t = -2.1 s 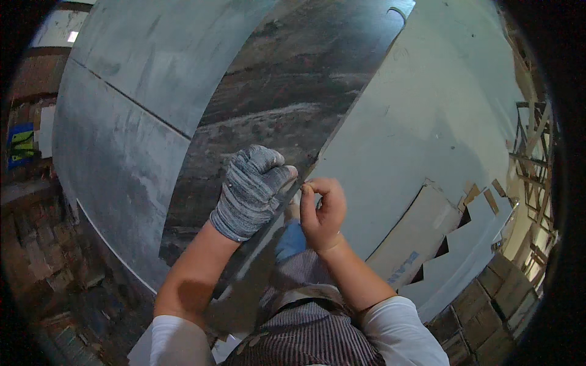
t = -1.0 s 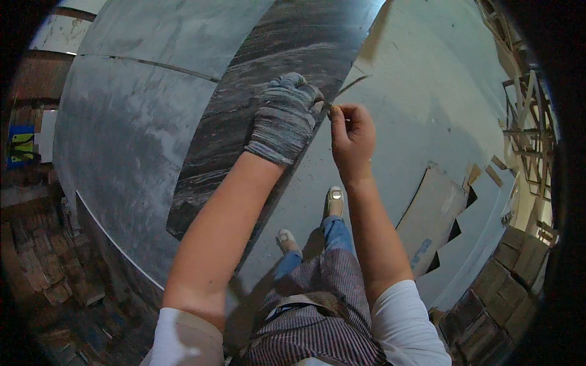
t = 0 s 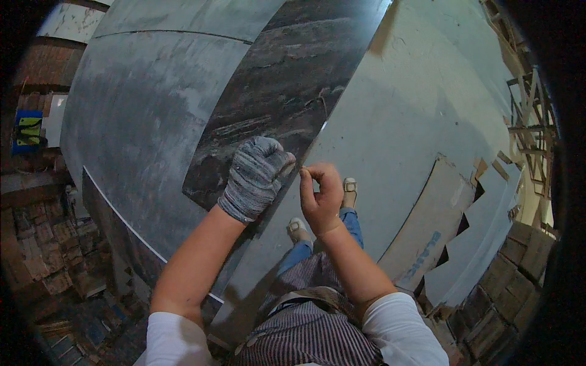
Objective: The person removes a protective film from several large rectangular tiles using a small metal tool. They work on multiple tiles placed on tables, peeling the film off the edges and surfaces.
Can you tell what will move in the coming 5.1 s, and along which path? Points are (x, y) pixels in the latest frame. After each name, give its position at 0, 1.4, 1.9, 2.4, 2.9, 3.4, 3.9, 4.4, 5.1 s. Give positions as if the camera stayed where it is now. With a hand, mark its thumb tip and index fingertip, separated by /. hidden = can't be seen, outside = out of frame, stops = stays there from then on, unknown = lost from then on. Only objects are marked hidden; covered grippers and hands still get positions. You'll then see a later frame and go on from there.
thin metal blade: (299, 167) (395, 269) (383, 250) (408, 144) (391, 56) (359, 18) (354, 16) (346, 27) (319, 71)
left hand: (286, 167)/(289, 156) (291, 174)/(276, 129) (328, 72)/(324, 40) (360, 66)/(362, 53) (379, 49)/(377, 42) (355, 11)/(353, 10) (352, 9)/(352, 6) (342, 25)/(342, 19) (305, 73)/(318, 63)
right hand: (303, 173)/(307, 171) (411, 255)/(411, 261) (392, 257)/(392, 260) (422, 152)/(420, 157) (405, 66)/(406, 68) (360, 29)/(360, 29) (354, 23)/(353, 23) (345, 36)/(347, 34) (322, 80)/(322, 79)

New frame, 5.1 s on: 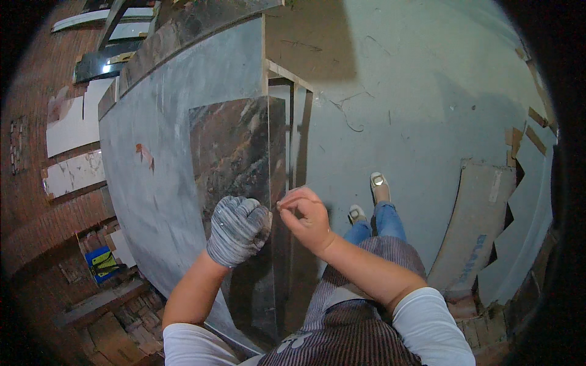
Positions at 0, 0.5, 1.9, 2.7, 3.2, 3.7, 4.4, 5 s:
thin metal blade: (274, 207) (275, 248) (273, 319) (274, 330) (273, 330) (297, 339) outside (261, 355)
left hand: (262, 219)/(265, 212) (264, 257)/(266, 256) (268, 322)/(269, 324) (268, 333)/(269, 334) (267, 335)/(268, 335) (280, 362)/(278, 361) outside (259, 354)/(261, 350)
right hand: (282, 211)/(282, 208) (282, 250)/(284, 247) (279, 317)/(279, 317) (279, 327)/(278, 328) (279, 329)/(279, 331) (303, 342)/(302, 338) outside (261, 359)/(260, 357)

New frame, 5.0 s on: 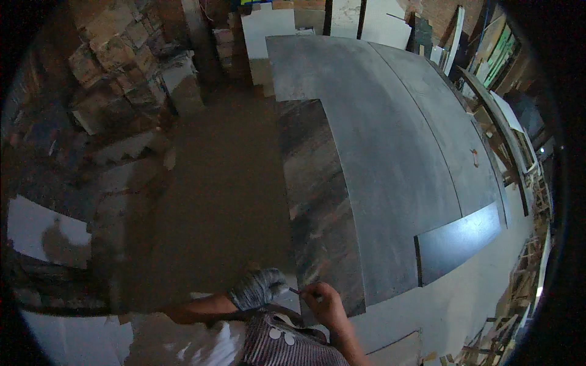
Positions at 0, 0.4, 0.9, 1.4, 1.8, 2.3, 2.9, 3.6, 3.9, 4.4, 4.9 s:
thin metal blade: (294, 291) (284, 250) (280, 147) (277, 123) (278, 121) (277, 121) (277, 129) (280, 147) (282, 161) (283, 184) (286, 207)
left hand: (285, 287)/(283, 284) (275, 243)/(274, 242) (271, 146)/(270, 149) (270, 122)/(269, 122) (272, 121)/(271, 121) (271, 125)/(267, 125) (273, 137)/(268, 136) (277, 154)/(271, 155) (278, 174)/(269, 171) (278, 194)/(272, 194) (274, 214)/(275, 215)
right hand: (303, 296)/(304, 291) (292, 259)/(295, 255) (288, 153)/(289, 151) (285, 122)/(285, 120) (284, 124)/(285, 120) (284, 121)/(285, 120) (282, 125)/(282, 121) (286, 145)/(284, 139) (288, 156)/(284, 149) (289, 179)/(286, 171) (292, 204)/(291, 199)

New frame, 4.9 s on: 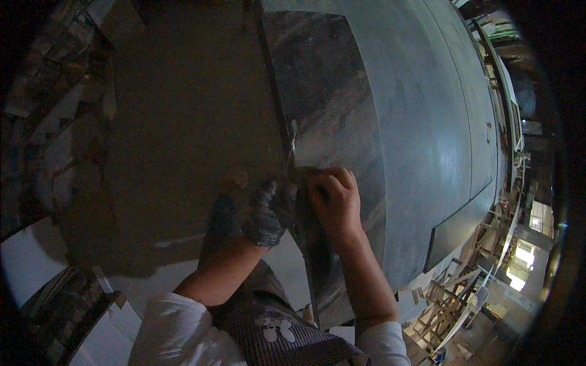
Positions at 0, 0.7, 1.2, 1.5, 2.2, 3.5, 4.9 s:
thin metal blade: (301, 184) (305, 202) (308, 253) (311, 276) (309, 268) (319, 327) (328, 263)
left hand: (282, 188)/(281, 187) (290, 205)/(285, 204) (301, 255)/(294, 257) (303, 275)/(298, 275) (288, 256)/(290, 259) (310, 326)/(311, 320) (319, 132)/(306, 91)
right hand: (315, 187)/(315, 182) (316, 209)/(317, 204) (319, 255)/(320, 253) (319, 280)/(320, 279) (317, 278)/(317, 277) (331, 323)/(332, 322) (328, 276)/(330, 275)

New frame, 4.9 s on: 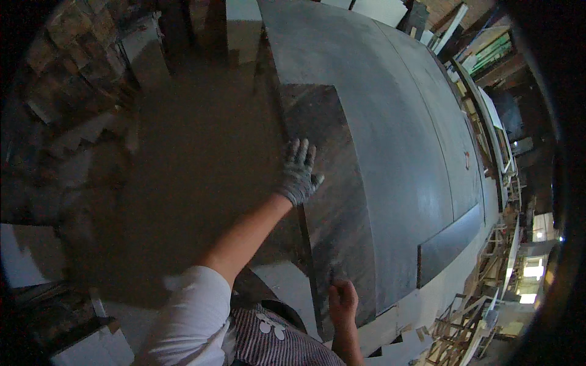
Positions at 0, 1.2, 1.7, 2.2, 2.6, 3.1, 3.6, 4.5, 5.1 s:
thin metal blade: (331, 276) (299, 103) (297, 104) (305, 137) (308, 167) (314, 218) (321, 278) (326, 323) (359, 356)
left hand: (321, 176)/(313, 146) (295, 108)/(295, 110) (295, 112)/(292, 114) (302, 147)/(300, 144) (304, 176)/(303, 171) (311, 224)/(312, 219) (316, 285)/(317, 277) (323, 324)/(323, 321) (274, 322)/(269, 315)
right hand: (332, 287)/(334, 286) (300, 95)/(304, 96) (301, 101)/(302, 101) (308, 130)/(307, 129) (313, 164)/(311, 161) (320, 218)/(319, 217) (329, 282)/(329, 282) (331, 328)/(330, 327) (365, 355)/(367, 355)

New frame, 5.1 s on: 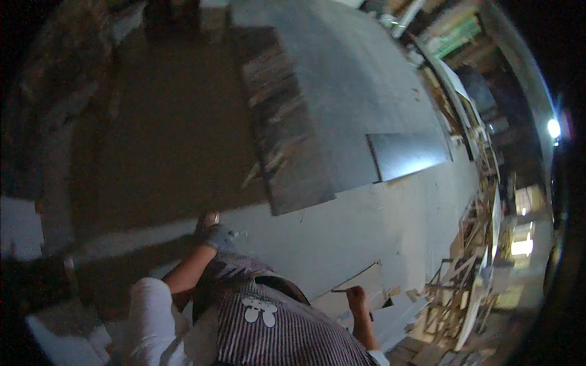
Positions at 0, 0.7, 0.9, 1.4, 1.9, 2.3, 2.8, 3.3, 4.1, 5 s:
thin metal blade: (339, 291) (345, 280) (357, 273) (416, 237) (446, 226) (450, 217) (464, 226) (474, 210) (485, 193) (487, 173)
left hand: (235, 243)/(230, 237) (336, 282)/(334, 273) (352, 273)/(349, 267) (417, 241)/(415, 240) (449, 227)/(447, 228) (454, 211)/(452, 211) (469, 214)/(465, 215) (476, 210)/(472, 209) (484, 191)/(482, 192) (456, 162)/(454, 162)
right hand: (345, 288)/(349, 290) (354, 284)/(355, 283) (367, 274)/(367, 272) (415, 246)/(409, 244) (445, 230)/(443, 231) (451, 220)/(450, 221) (464, 227)/(462, 228) (475, 211)/(473, 212) (486, 193)/(486, 193) (488, 176)/(486, 175)

